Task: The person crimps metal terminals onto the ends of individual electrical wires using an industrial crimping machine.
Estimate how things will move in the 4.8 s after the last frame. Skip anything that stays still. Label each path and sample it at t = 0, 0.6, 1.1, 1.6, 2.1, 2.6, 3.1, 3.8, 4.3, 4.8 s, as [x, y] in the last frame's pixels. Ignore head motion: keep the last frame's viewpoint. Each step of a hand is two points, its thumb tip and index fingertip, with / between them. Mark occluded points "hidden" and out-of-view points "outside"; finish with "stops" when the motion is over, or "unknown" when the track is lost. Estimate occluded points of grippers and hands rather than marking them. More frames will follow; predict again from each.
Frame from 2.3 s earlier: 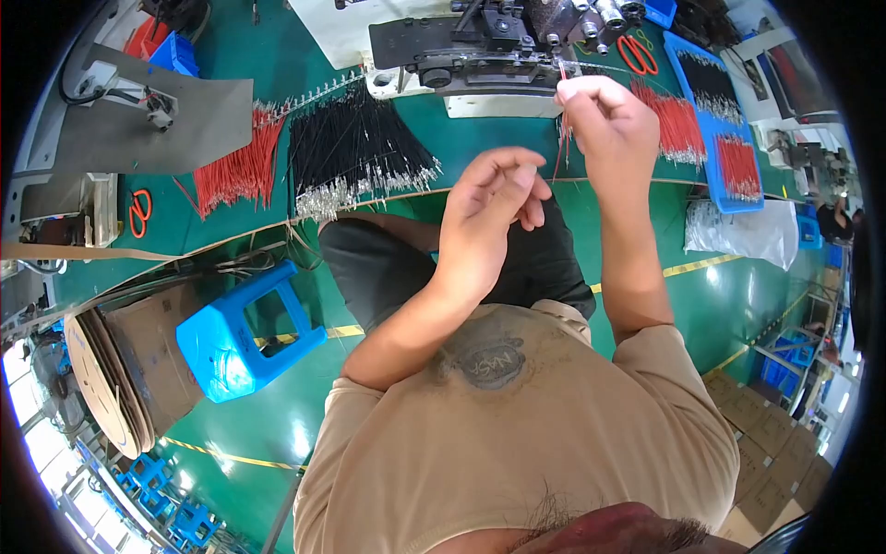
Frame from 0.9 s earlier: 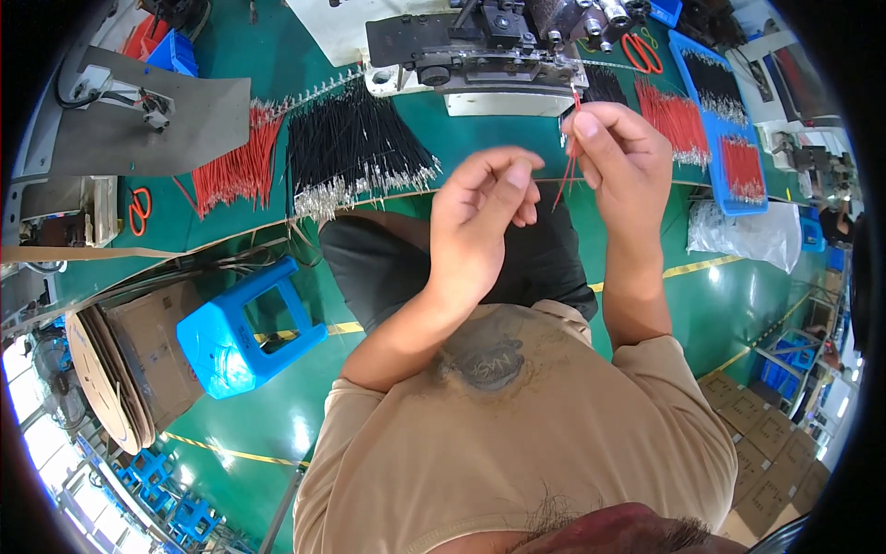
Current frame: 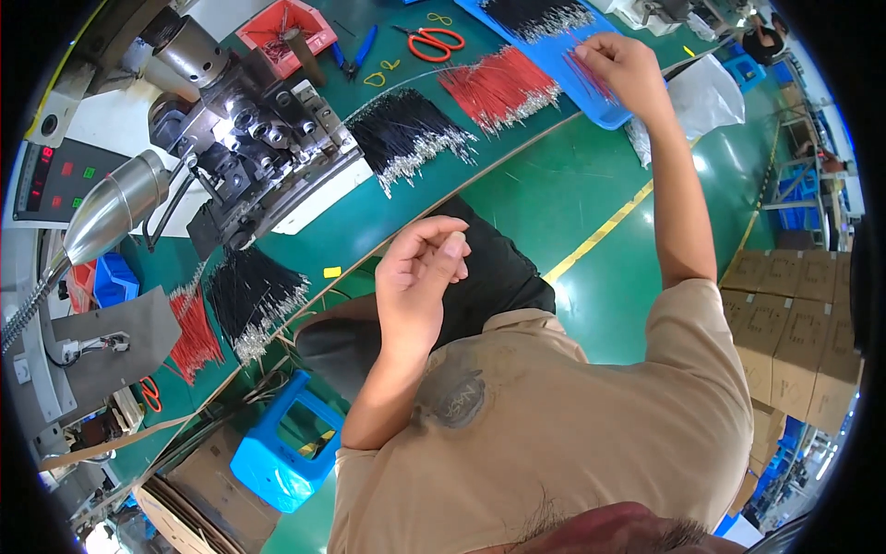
short red wire: [175, 374] [175, 374] [175, 374] [175, 374] [174, 376] [174, 379] [176, 376] [179, 372] [215, 343] [281, 296]
left hand: [457, 242]/[460, 225] [457, 264]/[461, 252] [351, 314]/[351, 304] [168, 369]/[158, 354] [178, 368]/[176, 361] [161, 377]/[157, 370] [164, 372]/[162, 369] [170, 375]/[164, 360] [144, 374]/[135, 362] [270, 367]/[266, 361]
right hand: [583, 48]/[587, 50] [514, 70]/[530, 69] [543, 54]/[552, 55] [537, 47]/[546, 51] [539, 42]/[546, 47] [539, 47]/[544, 49] [546, 46]/[545, 47] [542, 43]/[542, 47] [552, 39]/[545, 36] [547, 83]/[541, 77]

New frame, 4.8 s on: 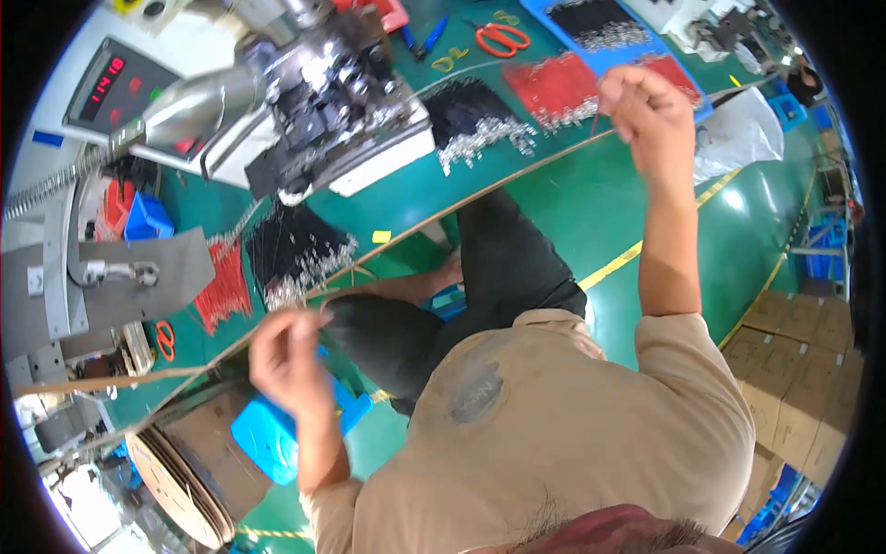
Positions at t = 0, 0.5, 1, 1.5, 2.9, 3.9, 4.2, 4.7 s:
short red wire: [324, 255] [452, 199] [464, 207] [463, 211] [464, 267] [435, 151] [436, 152] [445, 187]
short red wire: [597, 115] [461, 215] [464, 208] [462, 211] [462, 270] [430, 153] [431, 153] [436, 191]
left hand: [302, 320]/[299, 314] [442, 232]/[451, 228] [454, 235]/[463, 233] [450, 238]/[463, 240] [420, 220]/[432, 212] [425, 215]/[440, 206] [428, 215]/[444, 205] [394, 209]/[414, 197]
right hand: [608, 87]/[602, 81] [465, 193]/[460, 190] [467, 187]/[465, 178] [463, 194]/[456, 184] [442, 235]/[446, 238] [407, 116]/[414, 127] [406, 117]/[415, 126] [418, 152]/[419, 162]

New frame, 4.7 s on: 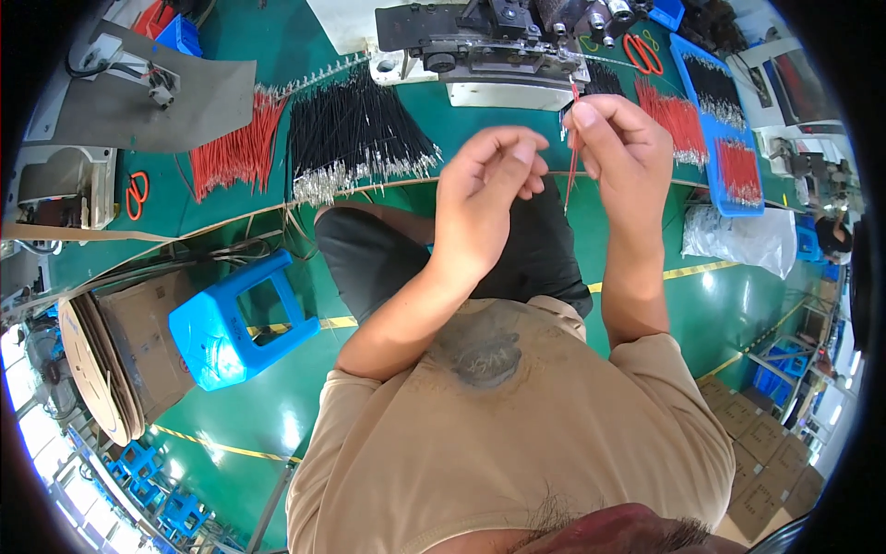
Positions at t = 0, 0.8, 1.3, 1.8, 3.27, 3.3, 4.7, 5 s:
short red wire: [573, 152] [595, 191] [721, 159] hidden hidden hidden hidden hidden
short red wire: [574, 152] [596, 194] [723, 160] hidden hidden hidden hidden hidden
left hand: [523, 144]/[541, 144] [588, 170]/[587, 171] [602, 221]/[607, 212] [587, 221]/[594, 216] [167, 195]/[172, 175] [165, 198]/[169, 181] [531, 222]/[532, 201] [531, 225]/[535, 209]
right hand: [581, 108]/[569, 116] [607, 210]/[613, 213] [711, 159]/[719, 163] [706, 146]/[713, 147] [695, 109]/[696, 118] [694, 108]/[694, 116] [574, 181]/[562, 177] [572, 180]/[560, 179]

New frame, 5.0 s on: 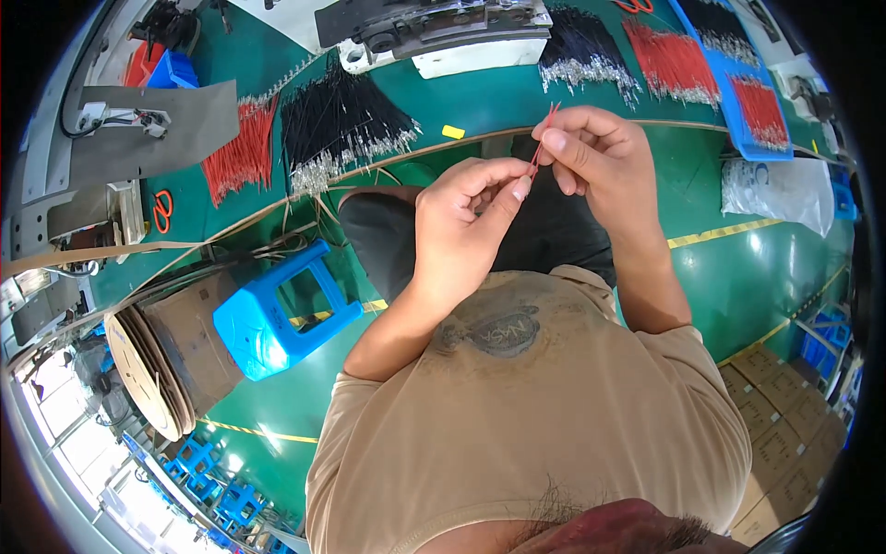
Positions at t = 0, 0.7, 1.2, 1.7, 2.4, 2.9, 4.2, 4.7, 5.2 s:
short red wire: [539, 147] [544, 152] [546, 151] [549, 151] [544, 200] [542, 215] [539, 69] [543, 79] [569, 170]
short red wire: [540, 150] [547, 153] [547, 151] [551, 151] [546, 201] [544, 214] [540, 69] [545, 79] [572, 172]
left hand: [522, 187]/[525, 170] [536, 172]/[538, 171] [539, 172]/[539, 170] [544, 171]/[546, 169] [528, 157]/[531, 147] [516, 161]/[518, 155] unknown
right hand: [551, 133]/[541, 134] [553, 138]/[547, 138] [552, 138]/[551, 137] [556, 136]/[554, 135] [544, 168]/[545, 166] [528, 174]/[525, 178] [526, 21]/[524, 32] [534, 32]/[530, 39] [556, 145]/[557, 152]

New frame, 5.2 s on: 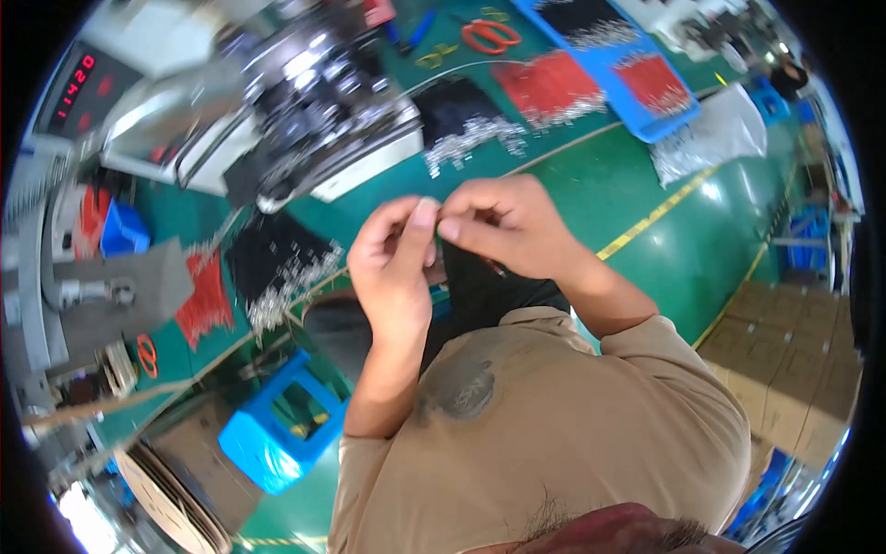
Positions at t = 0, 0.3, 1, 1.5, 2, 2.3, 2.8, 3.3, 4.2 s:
short red wire: [471, 245] [597, 140] hidden hidden hidden hidden hidden hidden hidden
short red wire: [473, 247] [598, 141] hidden hidden hidden hidden hidden hidden hidden
short red wire: hidden hidden hidden hidden hidden hidden [184, 313] [166, 343] [437, 226]
left hand: [428, 208]/[431, 201] [506, 215]/[511, 203] [506, 249]/[511, 238] [374, 296]/[377, 285] [167, 318]/[161, 304] [171, 323]/[169, 299] [174, 326]/[173, 316] [166, 368]/[161, 357] [433, 261]/[435, 252]
right hand: [452, 228]/[456, 232] [591, 147]/[592, 144] [574, 68]/[583, 68] [589, 59]/[607, 66] [603, 37]/[596, 32] [610, 43]/[600, 34] [611, 41]/[601, 33] [641, 43]/[633, 39] [441, 212]/[438, 213]

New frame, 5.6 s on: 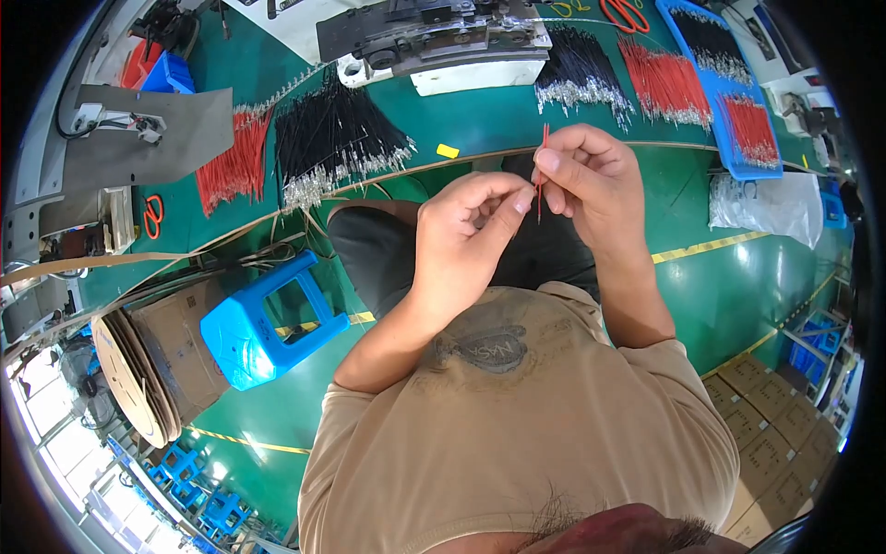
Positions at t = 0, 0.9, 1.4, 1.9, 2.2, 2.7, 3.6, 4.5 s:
short red wire: [541, 173] [514, 158] [536, 86] [536, 83] [536, 86] [552, 115] [744, 127] hidden
short red wire: [543, 173] [517, 158] [541, 85] [541, 82] [541, 85] [557, 115] [745, 130] hidden
left hand: [522, 198]/[523, 189] [480, 137]/[497, 127] [493, 145]/[512, 141] [497, 151]/[517, 149] [504, 152]/[524, 153] [497, 360]/[571, 285] [621, 476]/[720, 461] [539, 291]/[569, 271]
right hand: [547, 153]/[544, 156] [521, 142]/[523, 154] [529, 37]/[532, 52] [529, 35]/[533, 52] [528, 36]/[531, 54] [557, 78]/[556, 87] [746, 109]/[746, 110] [677, 78]/[691, 83]

